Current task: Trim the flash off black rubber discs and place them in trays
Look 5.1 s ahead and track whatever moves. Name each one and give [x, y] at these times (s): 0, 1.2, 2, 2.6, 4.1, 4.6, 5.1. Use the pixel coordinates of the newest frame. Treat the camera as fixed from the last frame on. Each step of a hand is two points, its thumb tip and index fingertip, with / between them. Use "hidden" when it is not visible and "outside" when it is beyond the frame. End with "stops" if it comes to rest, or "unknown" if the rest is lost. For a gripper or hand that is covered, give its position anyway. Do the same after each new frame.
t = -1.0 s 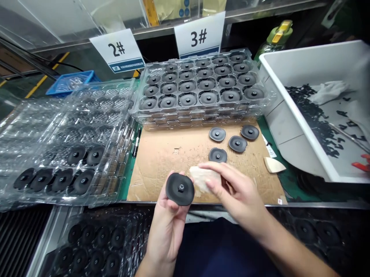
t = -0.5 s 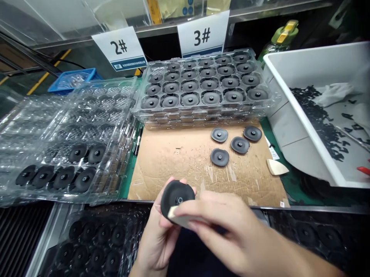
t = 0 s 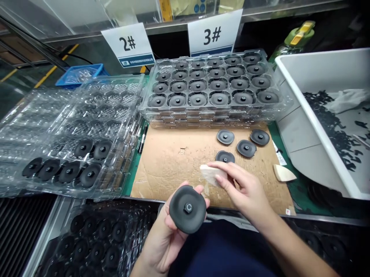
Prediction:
black rubber disc: [188, 209] [187, 212] [177, 215] [186, 220] [189, 206] [183, 200] [181, 203]
cream wedge-shaped trimming pad: [212, 175] [182, 193] [169, 199] [185, 201] [186, 183] [207, 173] [183, 220]
left hand: [173, 217]/[187, 186] [177, 221]/[185, 189] [175, 210]/[176, 191] [174, 232]/[182, 191] [175, 209]/[187, 184] [173, 210]/[178, 181] [179, 213]/[181, 183]
right hand: [215, 182]/[204, 173] [200, 197]/[179, 197] [181, 210]/[164, 200] [205, 216]/[185, 206] [199, 187]/[181, 187] [209, 178]/[200, 165] [194, 224]/[174, 214]

